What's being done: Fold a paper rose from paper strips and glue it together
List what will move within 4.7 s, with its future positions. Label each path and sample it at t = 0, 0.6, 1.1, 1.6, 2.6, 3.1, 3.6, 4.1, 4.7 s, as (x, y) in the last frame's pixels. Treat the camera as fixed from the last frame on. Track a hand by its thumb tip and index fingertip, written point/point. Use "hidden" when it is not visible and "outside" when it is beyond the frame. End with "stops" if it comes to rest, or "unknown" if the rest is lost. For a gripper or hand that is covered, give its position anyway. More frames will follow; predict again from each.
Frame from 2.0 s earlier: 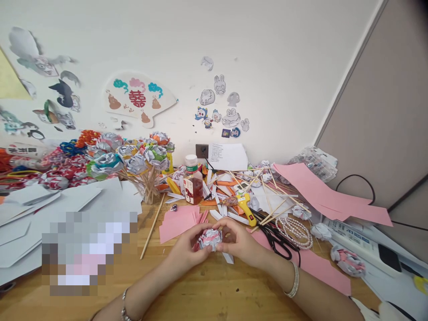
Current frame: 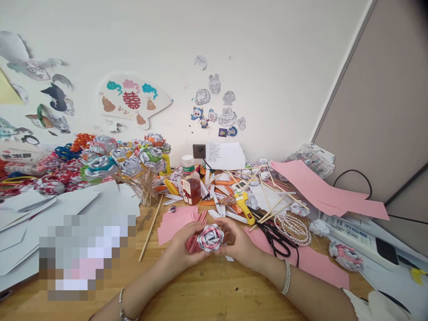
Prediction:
left hand: (208, 249)/(209, 230) (213, 254)/(214, 237) (213, 252)/(214, 239) (214, 247)/(212, 244) (216, 245)/(212, 247) (215, 246)/(213, 249) (214, 246)/(214, 242) (212, 245)/(212, 242) (212, 247)/(210, 244)
right hand: (212, 255)/(212, 223) (212, 257)/(211, 230) (212, 256)/(212, 231) stops

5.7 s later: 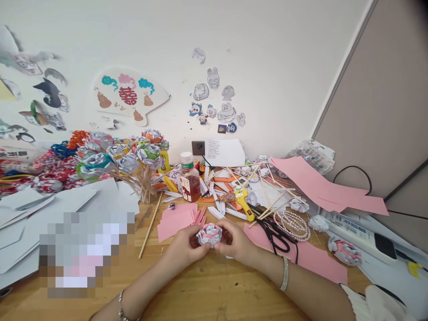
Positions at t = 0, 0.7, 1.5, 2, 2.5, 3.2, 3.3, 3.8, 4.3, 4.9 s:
pink and white paper rose: (209, 235) (209, 234) (209, 233) (209, 235) (210, 235) (207, 232) (206, 230) (205, 227) (208, 230) (208, 230)
left hand: (211, 243)/(209, 240) (211, 243)/(210, 239) (207, 244)/(210, 231) (205, 245)/(209, 237) (209, 244)/(209, 241) (210, 238)/(210, 237) (210, 236)/(209, 237) (210, 232)/(205, 236) (213, 236)/(204, 240) (213, 237)/(207, 238)
right hand: (212, 248)/(211, 232) (212, 248)/(211, 232) (210, 249)/(208, 225) (210, 250)/(207, 225) (211, 249)/(207, 231) (216, 236)/(210, 219) (221, 226)/(215, 216) (219, 230)/(219, 232) (212, 238)/(219, 235) (213, 238)/(219, 235)

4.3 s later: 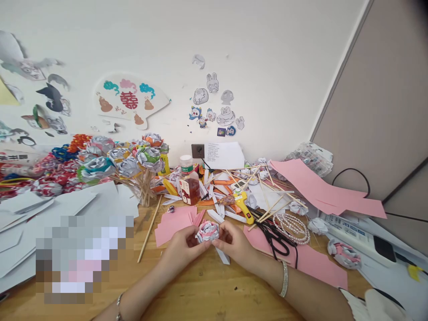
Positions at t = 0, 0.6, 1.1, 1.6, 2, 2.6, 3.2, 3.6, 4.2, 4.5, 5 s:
left hand: (212, 240)/(204, 243) (212, 241)/(206, 241) (213, 241)/(207, 241) (211, 248)/(209, 227) (217, 263)/(210, 219) (212, 246)/(209, 233) (210, 244)/(209, 234) (208, 243)/(209, 231) (210, 245)/(209, 233) (211, 244)/(209, 232) (205, 244)/(207, 231)

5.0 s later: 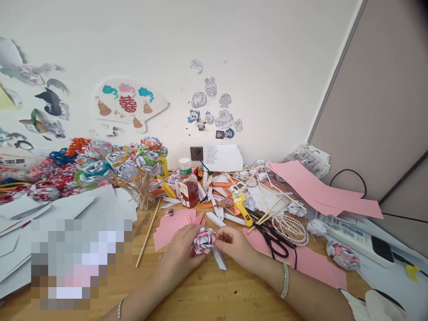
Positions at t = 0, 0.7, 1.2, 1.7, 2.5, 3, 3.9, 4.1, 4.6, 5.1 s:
pink and white paper rose: (204, 241) (205, 241) (205, 242) (205, 242) (208, 248) (209, 248) (209, 240) (209, 234) (205, 242) (206, 244)
left hand: (205, 248)/(206, 234) (204, 248)/(207, 233) (204, 249)/(207, 233) (208, 249)/(209, 235) (210, 253)/(213, 236) (208, 252)/(212, 236) (209, 250)/(204, 229) (208, 245)/(208, 225) (206, 247)/(208, 228) (205, 250)/(211, 235)
right hand: (211, 243)/(215, 243) (214, 245)/(217, 247) (216, 245)/(217, 250) (211, 244)/(215, 249) (217, 240)/(216, 241) (216, 237)/(215, 242) (218, 232)/(213, 235) (218, 232)/(216, 235) (217, 238)/(215, 239) (219, 240)/(216, 240)

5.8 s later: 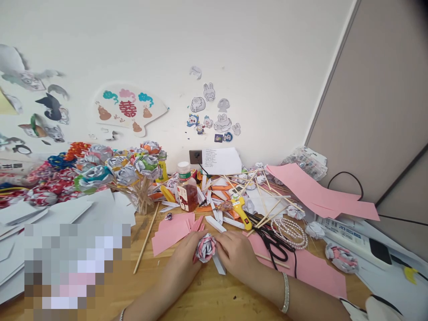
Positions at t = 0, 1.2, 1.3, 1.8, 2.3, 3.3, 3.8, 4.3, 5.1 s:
pink and white paper rose: (205, 247) (204, 245) (203, 245) (204, 249) (207, 253) (209, 256) (210, 257) (210, 257) (207, 252)
left hand: (203, 253)/(210, 239) (200, 250)/(207, 237) (200, 251)/(208, 236) (198, 256)/(211, 236) (198, 257)/(213, 236) (197, 260)/(216, 232) (198, 261)/(215, 233) (198, 261)/(215, 234) (196, 257)/(212, 233)

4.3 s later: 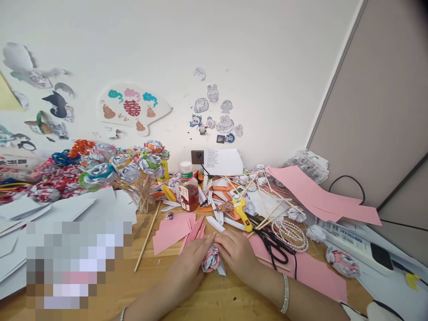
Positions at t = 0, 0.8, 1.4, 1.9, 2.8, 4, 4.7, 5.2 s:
pink and white paper rose: (211, 257) (208, 253) (207, 252) (207, 252) (205, 247) stops
left hand: (198, 261)/(216, 234) (197, 257)/(213, 233) (201, 258)/(211, 231) (203, 259)/(212, 233) (208, 254)/(206, 223) (209, 257)/(212, 242) (208, 257)/(210, 238) (210, 258)/(212, 239)
right hand: (216, 241)/(213, 246) (218, 246)/(211, 246) (219, 248)/(207, 243) (218, 244)/(208, 240) (219, 248)/(208, 239) stops

